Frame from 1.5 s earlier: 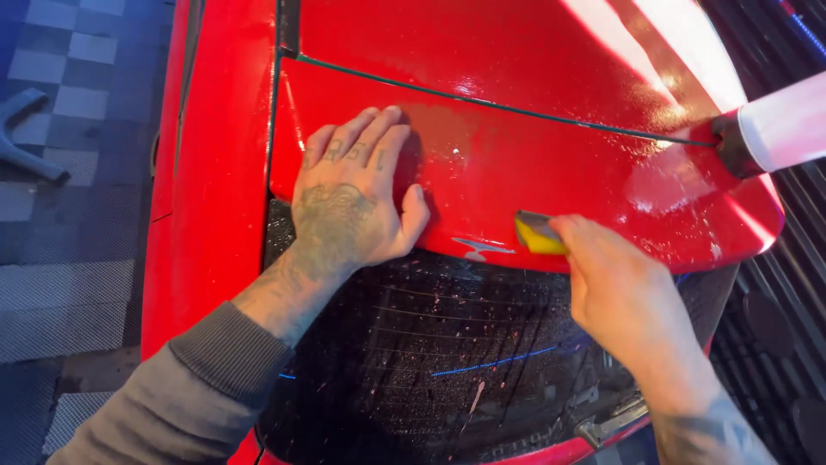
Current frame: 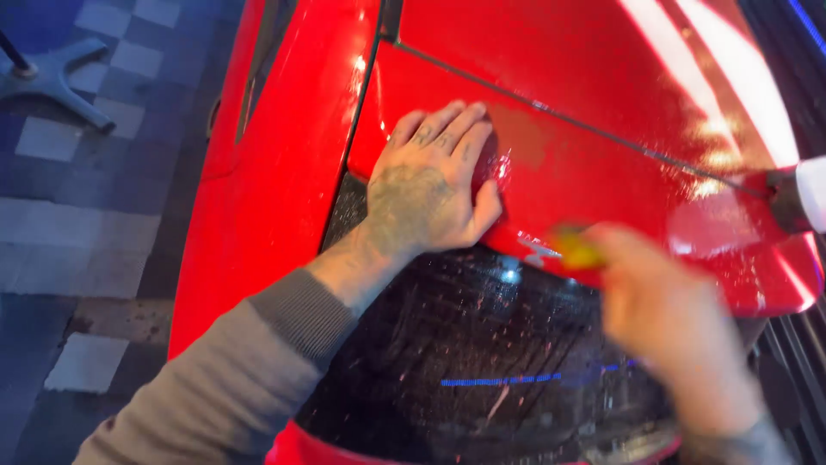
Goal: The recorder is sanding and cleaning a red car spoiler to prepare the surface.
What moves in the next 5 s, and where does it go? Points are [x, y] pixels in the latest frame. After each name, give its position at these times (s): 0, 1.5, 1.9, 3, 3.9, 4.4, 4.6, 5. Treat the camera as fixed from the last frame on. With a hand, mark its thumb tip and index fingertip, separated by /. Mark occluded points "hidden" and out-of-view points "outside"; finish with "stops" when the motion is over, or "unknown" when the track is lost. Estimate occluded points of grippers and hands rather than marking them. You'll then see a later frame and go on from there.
yellow sanding block: [578, 249] [699, 219] [748, 215] [417, 118] [714, 171] [718, 178] stops
grey sandpaper sheet: [572, 231] [627, 209] [629, 215] hidden [196, 409] [121, 419] [126, 393] [104, 376]
left hand: [489, 179]/[482, 117] [667, 233]/[655, 188] [644, 199]/[653, 184] unknown
right hand: [608, 241]/[592, 211] [656, 236]/[669, 208] [667, 222]/[718, 177] [439, 121]/[407, 111] [727, 182]/[715, 163] [500, 174]/[572, 129] [355, 157]/[443, 87] [595, 172]/[647, 159]

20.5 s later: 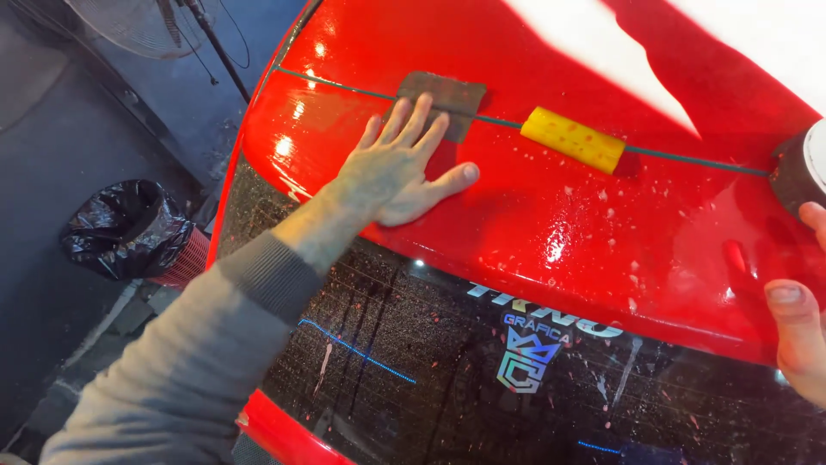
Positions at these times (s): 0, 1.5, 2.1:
grey sandpaper sheet: [436, 107] [421, 51] [397, 185]
left hand: [469, 169]/[437, 106] [403, 50]/[389, 41] [395, 126]/[352, 106]
right hand: [780, 276]/[808, 207] [747, 279]/[780, 238] [762, 267]/[787, 244]

